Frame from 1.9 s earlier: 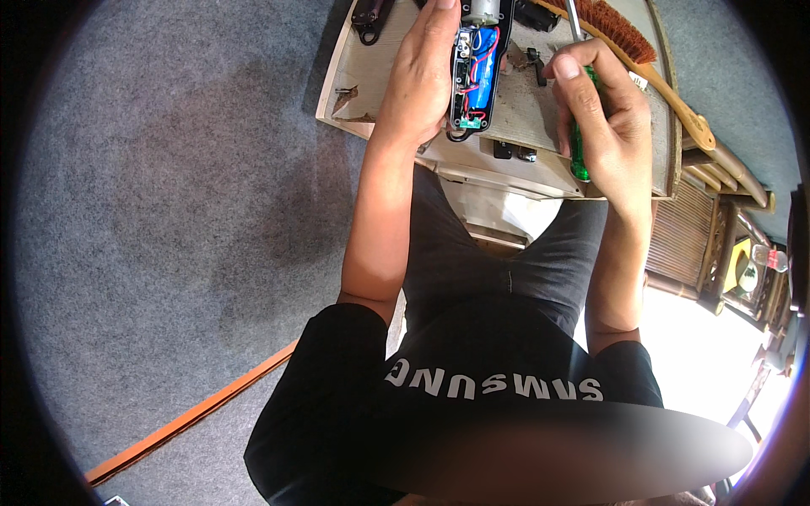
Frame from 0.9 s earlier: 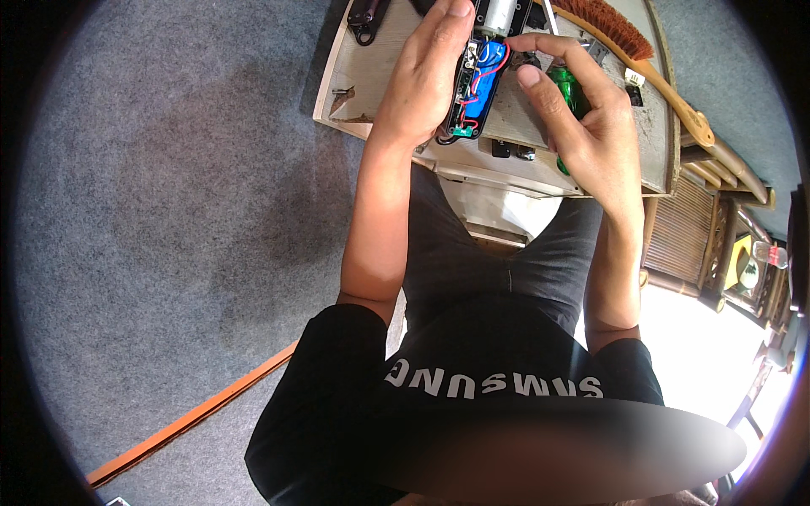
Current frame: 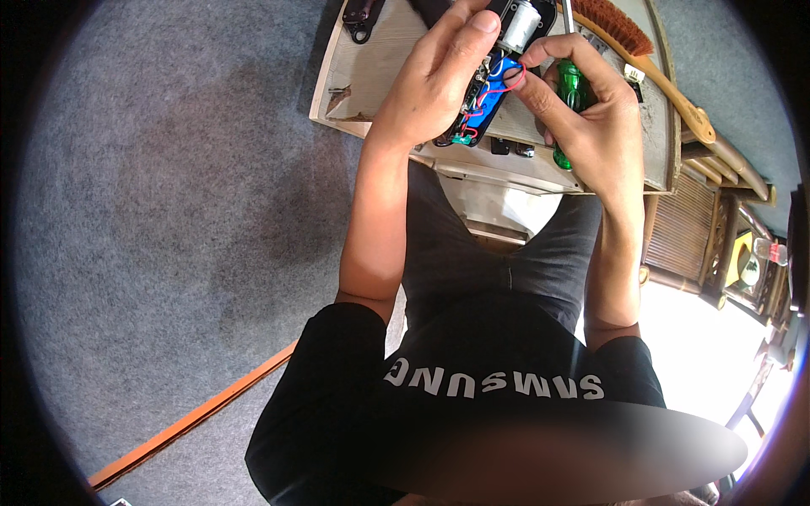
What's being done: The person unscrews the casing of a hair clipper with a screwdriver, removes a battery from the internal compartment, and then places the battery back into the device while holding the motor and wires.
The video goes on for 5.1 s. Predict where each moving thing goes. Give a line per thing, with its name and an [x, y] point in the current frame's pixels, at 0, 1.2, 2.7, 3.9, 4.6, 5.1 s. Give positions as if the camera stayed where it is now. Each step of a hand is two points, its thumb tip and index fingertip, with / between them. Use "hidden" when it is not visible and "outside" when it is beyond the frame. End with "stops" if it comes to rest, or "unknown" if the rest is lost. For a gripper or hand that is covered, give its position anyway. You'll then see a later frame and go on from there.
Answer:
open black hair clipper body: [495, 62] [483, 55] [460, 54] stops
blue cylindrical battery: [492, 92] [496, 80] [530, 97] [529, 71] stops
left hand: [483, 11]/[501, 19] [461, 6]/[488, 12] outside/[470, 10] outside/[463, 4] outside/[465, 0] outside
right hand: [510, 84]/[524, 63] [495, 90]/[516, 61] [521, 85]/[542, 83] [519, 75]/[533, 56] [521, 85]/[531, 62] [517, 80]/[531, 54]

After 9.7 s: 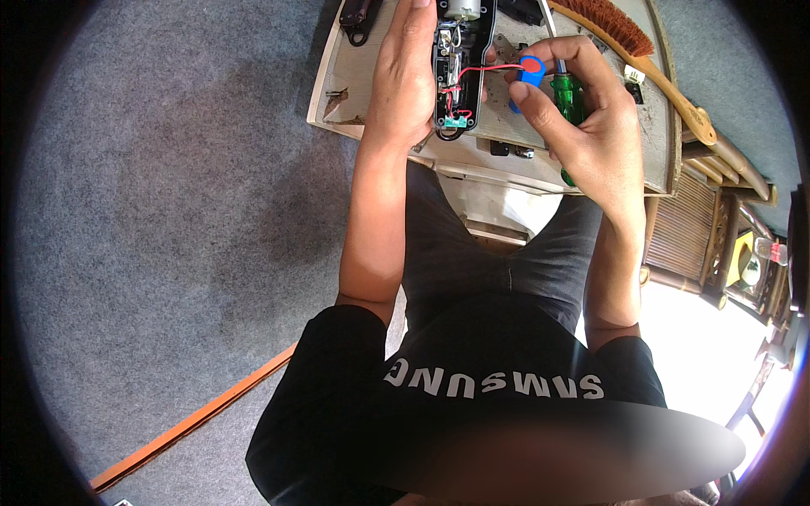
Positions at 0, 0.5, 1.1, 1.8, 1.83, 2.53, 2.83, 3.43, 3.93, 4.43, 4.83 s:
left hand: outside/[461, 4] outside/[462, 5] outside outside/[462, 2] outside/[464, 7] [407, 14]/outside [407, 11]/outside [412, 15]/outside [415, 7]/outside [418, 1]/outside [413, 5]/outside
right hand: [516, 93]/[528, 67] [517, 93]/[529, 67] [517, 93]/[529, 67] [519, 91]/[530, 65] [519, 91]/[531, 65] [518, 87]/[527, 60] [522, 80]/[520, 49] [519, 86]/[523, 55] stops

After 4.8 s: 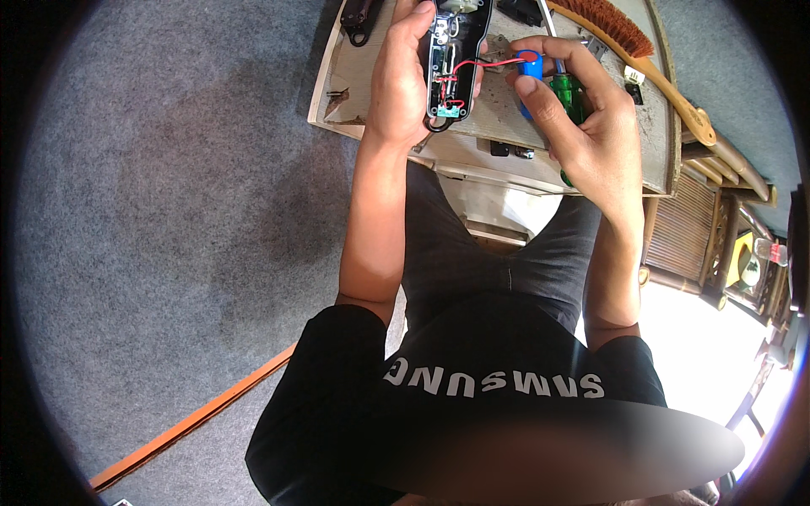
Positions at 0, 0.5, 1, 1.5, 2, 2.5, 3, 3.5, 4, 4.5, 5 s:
left hand: [413, 6]/outside [411, 8]/outside [415, 8]/outside [416, 9]/outside [415, 3]/outside [421, 5]/outside [419, 5]/outside [415, 7]/outside [415, 7]/outside [413, 9]/outside [409, 20]/[457, 9]
right hand: [520, 86]/[523, 55] [519, 86]/[525, 55] [520, 87]/[524, 55] [518, 86]/[524, 55] [520, 86]/[525, 55] [521, 83]/[523, 54] [519, 84]/[520, 51] [507, 100]/[535, 67] [506, 98]/[531, 72] stops

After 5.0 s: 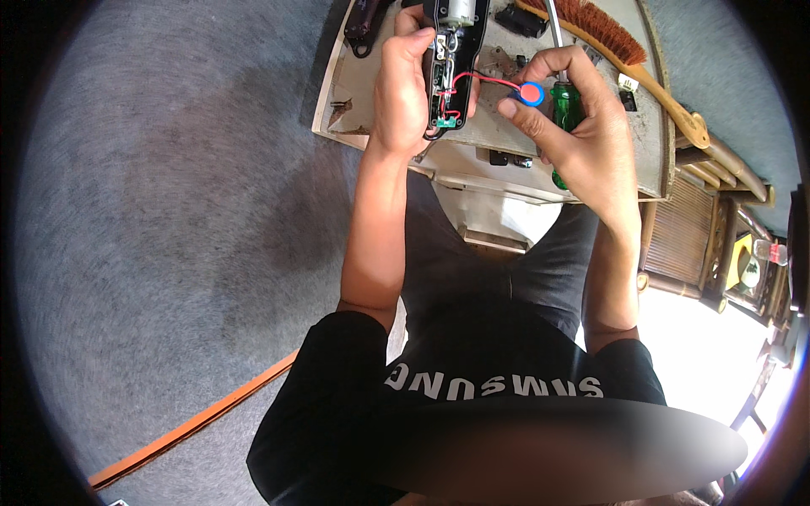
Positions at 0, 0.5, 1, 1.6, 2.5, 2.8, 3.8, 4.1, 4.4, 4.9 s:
left hand: [409, 33]/[455, 22] [416, 39]/[458, 16] [406, 40]/[460, 23] [423, 47]/[462, 16] [426, 46]/[458, 13] [426, 47]/[459, 13] stops

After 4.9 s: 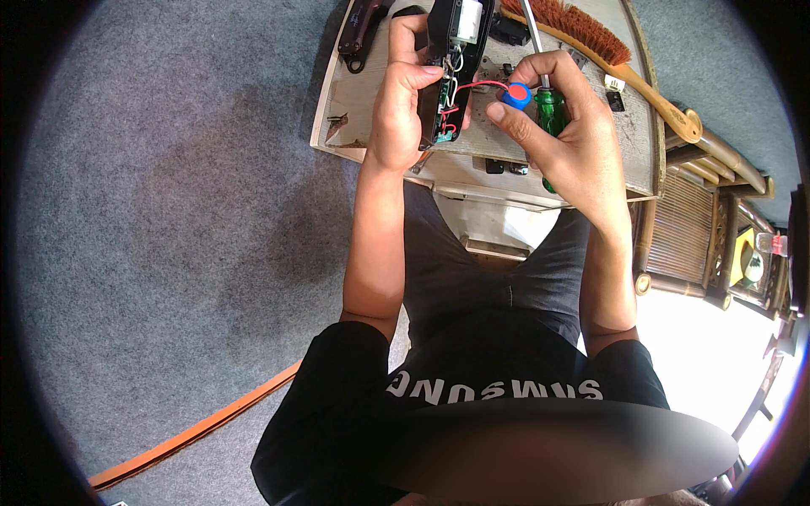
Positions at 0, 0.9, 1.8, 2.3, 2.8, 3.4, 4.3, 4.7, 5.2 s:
open black hair clipper body: [454, 66] [456, 66] [457, 66] [457, 66] [459, 68] [448, 63] [443, 57] stops
left hand: [421, 63]/[444, 23] [424, 65]/[446, 23] [431, 66]/[448, 27] [430, 66]/[447, 27] [433, 67]/[450, 28] [421, 59]/[444, 22] [405, 53]/[439, 20] stops

